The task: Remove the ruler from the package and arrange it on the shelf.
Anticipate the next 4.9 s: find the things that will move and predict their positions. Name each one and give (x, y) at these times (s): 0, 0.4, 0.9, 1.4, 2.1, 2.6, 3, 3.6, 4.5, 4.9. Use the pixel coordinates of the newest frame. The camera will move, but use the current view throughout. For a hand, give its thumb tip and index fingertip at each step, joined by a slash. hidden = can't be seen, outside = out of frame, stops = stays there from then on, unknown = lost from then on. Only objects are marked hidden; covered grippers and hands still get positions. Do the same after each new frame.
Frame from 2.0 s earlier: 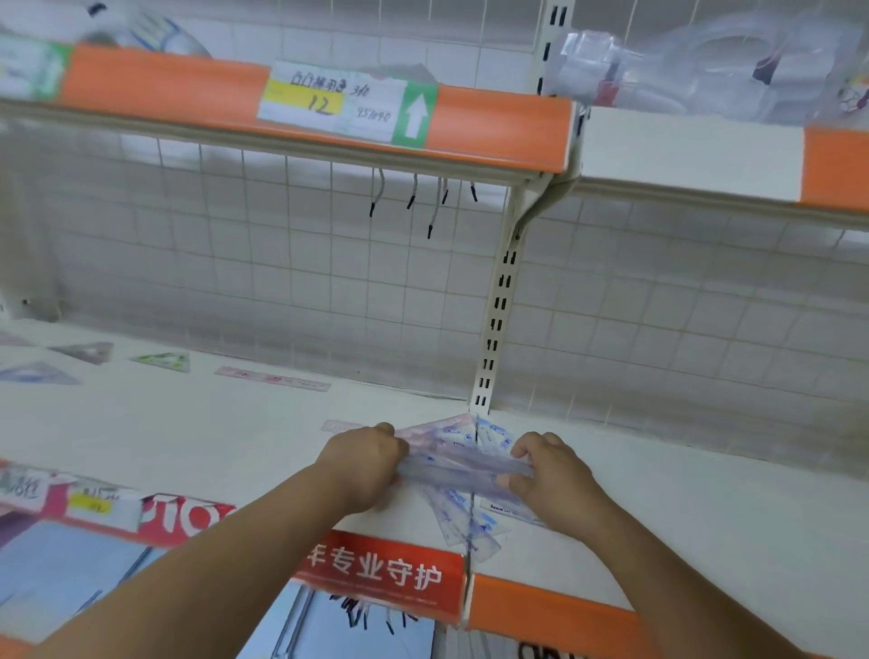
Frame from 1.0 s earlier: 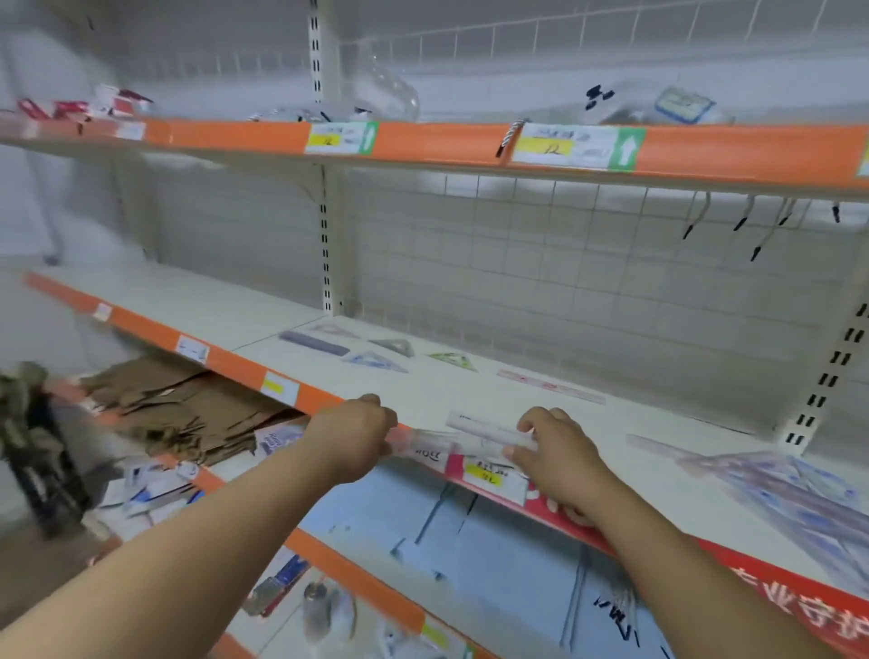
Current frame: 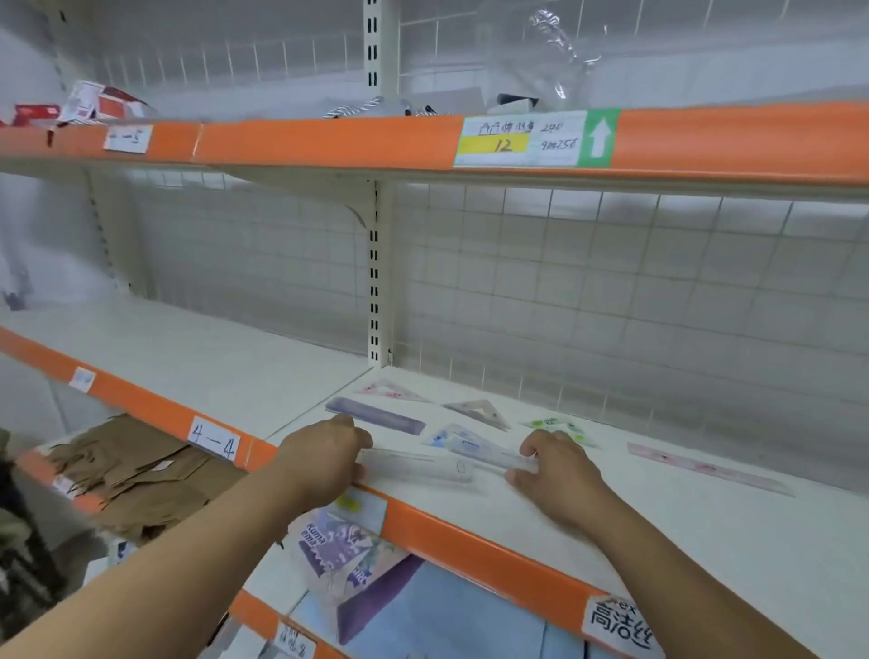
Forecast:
clear straight ruler: (414, 466) (363, 444) (335, 448) (339, 452) (325, 445) (322, 439) (341, 416) (359, 407) stops
clear straight ruler: (497, 455) (348, 416) (301, 424) (308, 429) (250, 403) (250, 403) (250, 403) (250, 403) (250, 403) (279, 415)
left hand: (364, 459)/(372, 435) (321, 427)/(343, 411) (302, 437)/(290, 437) (302, 443)/(323, 419) (272, 425)/(279, 402) (263, 421)/(292, 408) (269, 422)/(291, 415) (269, 417)/(287, 415) (273, 418)/(293, 412) (332, 445)/(333, 428)
right hand: (504, 466)/(518, 448) (456, 462)/(475, 448) (431, 493)/(446, 476) (431, 492)/(452, 473) (341, 452)/(360, 441) (346, 449)/(351, 438) (386, 412)/(370, 413) (379, 410)/(391, 399) (398, 414)/(405, 399) (419, 464)/(426, 454)

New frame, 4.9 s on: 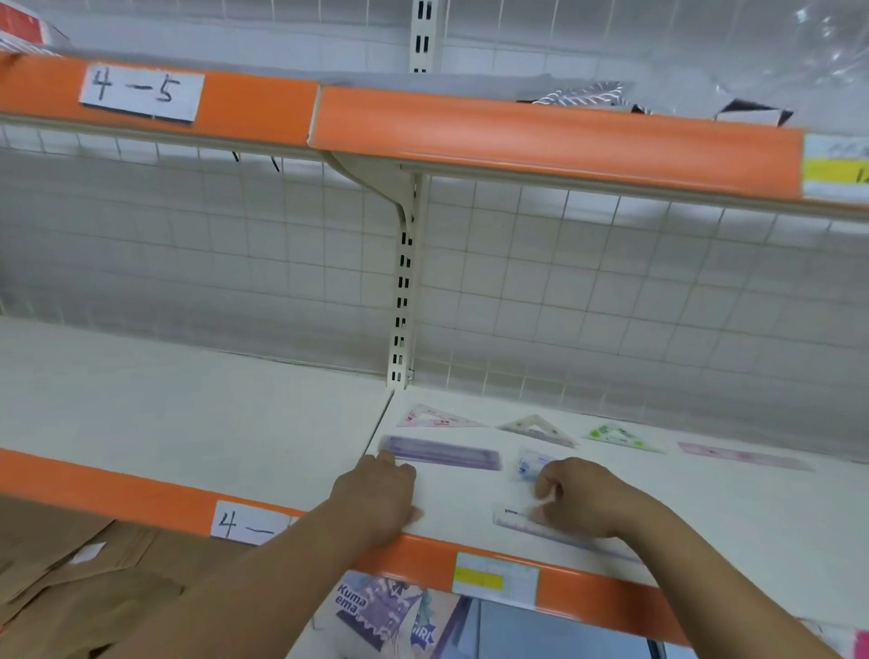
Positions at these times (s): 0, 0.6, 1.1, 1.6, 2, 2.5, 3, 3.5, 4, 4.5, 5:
clear straight ruler: (559, 531) (534, 513) (446, 429) (416, 442) (416, 445) (418, 447) (439, 451) stops
left hand: (418, 503)/(402, 478) (419, 501)/(403, 479) (407, 499)/(389, 482) (404, 503)/(386, 481) (405, 504)/(389, 478) (405, 504)/(388, 478) (405, 497)/(392, 477) (434, 481)/(425, 474) (459, 500)/(447, 491) (598, 526)/(576, 512) outside
right hand: (530, 507)/(532, 494) (564, 499)/(543, 501) (480, 430)/(471, 436) (448, 439)/(431, 442) (432, 448)/(430, 447) (436, 451)/(426, 424) (445, 446)/(460, 454) (490, 478)/(504, 486) (535, 500)/(548, 511) (679, 529)/(688, 538) outside

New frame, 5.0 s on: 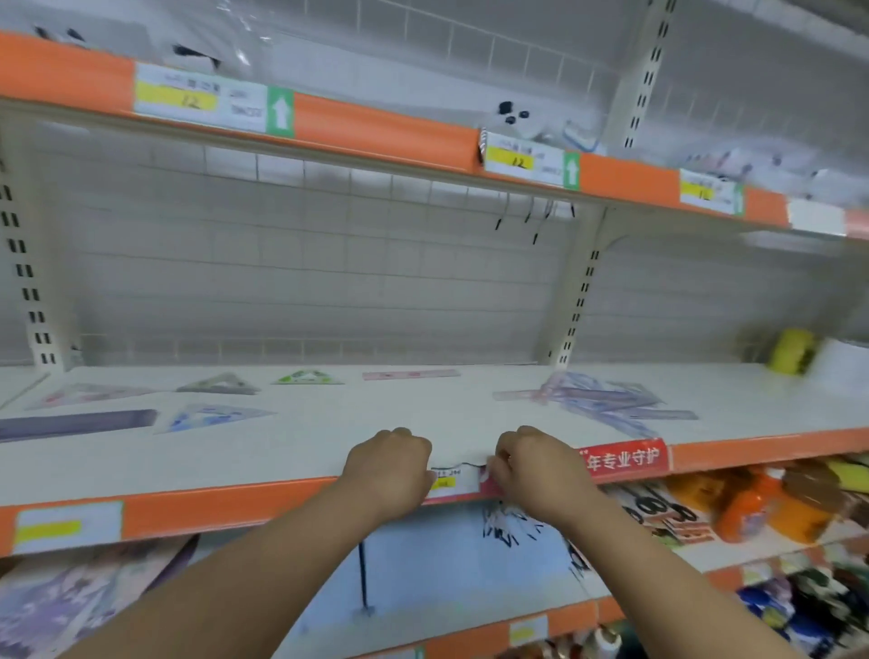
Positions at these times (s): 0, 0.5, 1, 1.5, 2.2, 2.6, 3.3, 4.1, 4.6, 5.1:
left hand: (429, 463)/(415, 458) (544, 457)/(528, 452) (582, 395)/(572, 383) (591, 389)/(579, 389) (627, 379)/(609, 377) (600, 394)/(585, 386) (594, 390)/(594, 390) (614, 388)/(589, 380) (609, 379)/(591, 382) (612, 380)/(596, 379)
right hand: (488, 445)/(499, 452) (591, 453)/(597, 461) (627, 404)/(634, 417) (637, 395)/(640, 407) (666, 379)/(661, 381) (664, 383)/(652, 378) (653, 386)/(637, 385) (644, 407)/(631, 399) (665, 398)/(671, 395) (665, 400)/(658, 393)

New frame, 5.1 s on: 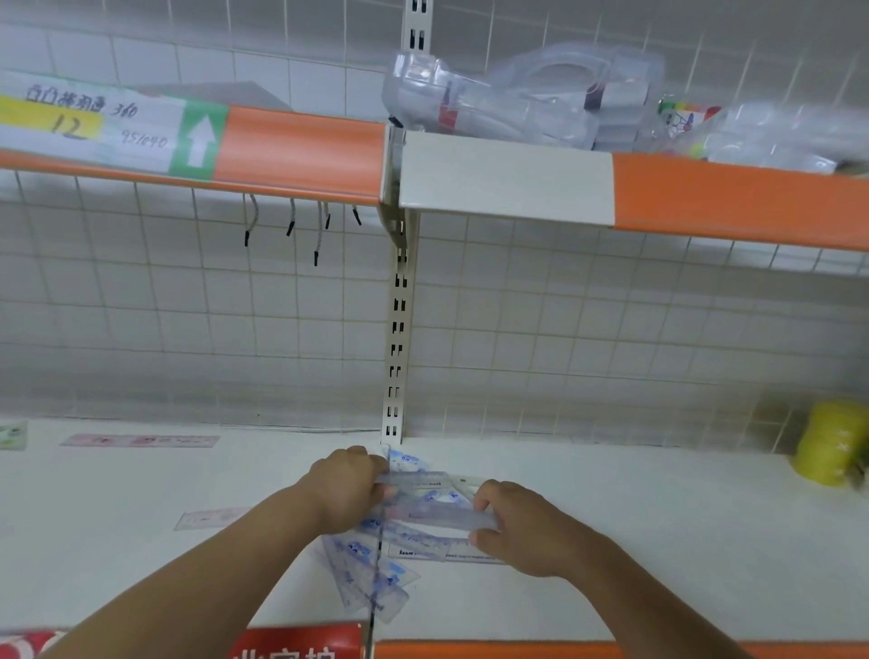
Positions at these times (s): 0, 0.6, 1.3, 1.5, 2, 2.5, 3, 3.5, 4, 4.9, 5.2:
clear straight ruler: (405, 480) (389, 492) (176, 541) outside outside outside outside outside outside outside outside
clear straight ruler: (443, 515) (433, 529) (190, 592) (26, 620) outside outside outside outside outside outside outside
left hand: (393, 479)/(388, 471) (371, 498)/(361, 494) (130, 555)/(137, 540) outside outside outside outside outside outside outside outside
right hand: (466, 527)/(470, 510) (455, 536)/(451, 507) (238, 581)/(255, 535) (114, 602)/(142, 554) outside outside outside outside outside outside outside

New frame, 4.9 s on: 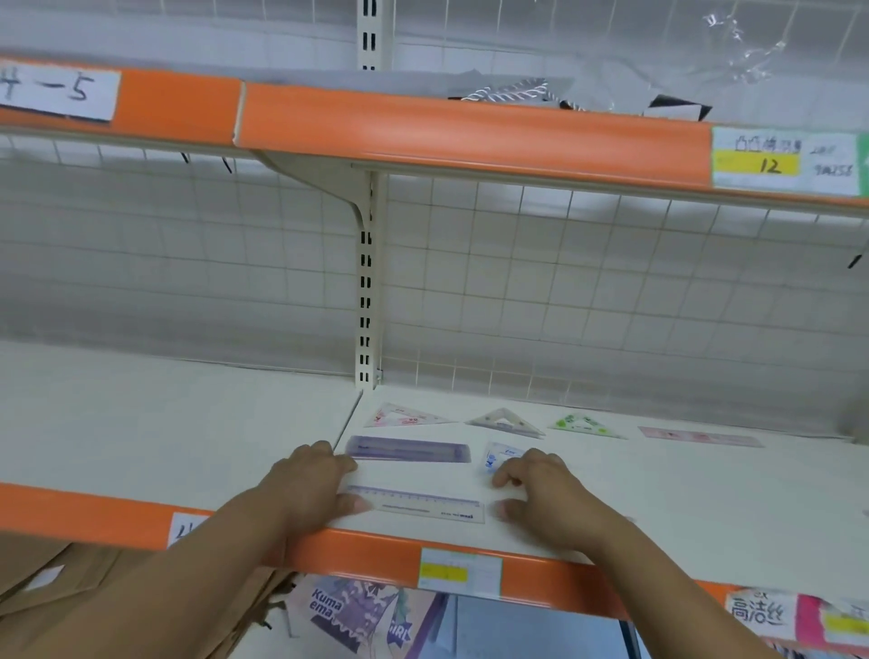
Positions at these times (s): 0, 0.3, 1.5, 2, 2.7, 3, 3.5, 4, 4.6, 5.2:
clear straight ruler: (413, 504) (409, 504) (395, 445) (392, 447) (403, 448) (403, 448) (403, 448) (403, 448) hidden hidden
clear straight ruler: (597, 518) (597, 518) (597, 518) (597, 518) (597, 518) (541, 515) (526, 508) (457, 462) (387, 441) (387, 445)
left hand: (374, 496)/(362, 457) (348, 500)/(335, 462) (342, 501)/(327, 469) (341, 500)/(327, 468) (379, 497)/(363, 469) (414, 507)/(398, 480) (415, 506)/(400, 479) (386, 505)/(370, 483) (373, 501)/(364, 492) (373, 500)/(365, 488)
right hand: (494, 501)/(490, 474) (438, 499)/(436, 475) (423, 440)/(422, 443) (421, 442)/(420, 447) (500, 469)/(491, 486) (535, 512)/(535, 494) (541, 514)/(539, 501) (452, 476)/(448, 448) (390, 445)/(389, 422) (395, 453)/(394, 435)

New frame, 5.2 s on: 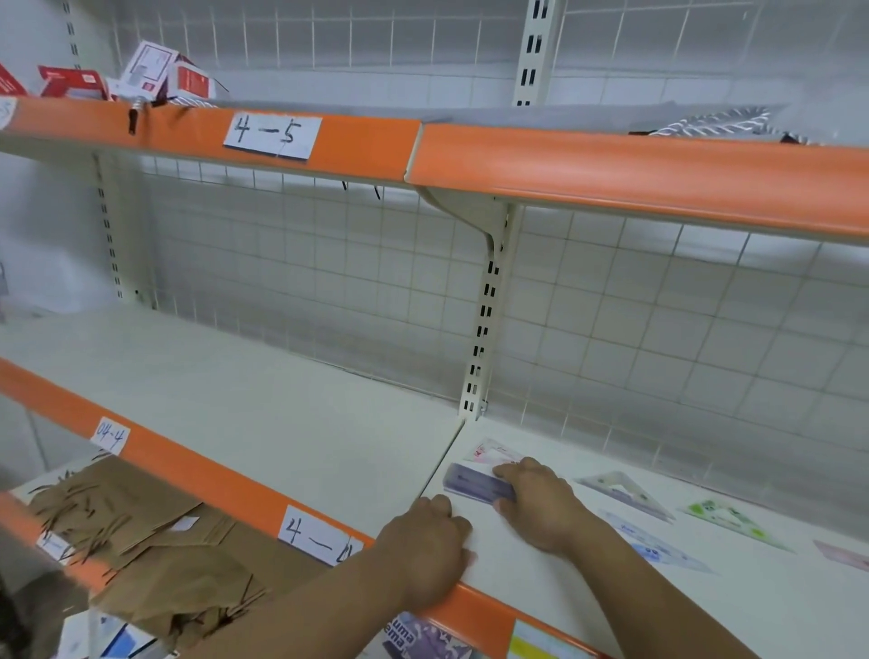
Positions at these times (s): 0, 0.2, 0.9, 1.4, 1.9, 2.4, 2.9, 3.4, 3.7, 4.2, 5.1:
clear straight ruler: (486, 485) (490, 485) (507, 494) (507, 494) (507, 494) (507, 494) hidden hidden hidden hidden hidden
left hand: (468, 544)/(459, 526) (468, 546)/(460, 524) (495, 540)/(486, 522) (583, 608)/(561, 568) outside outside outside outside outside outside outside
right hand: (495, 496)/(494, 476) (495, 497)/(500, 475) (539, 545)/(560, 548) (632, 622)/(653, 598) outside outside outside outside outside outside outside

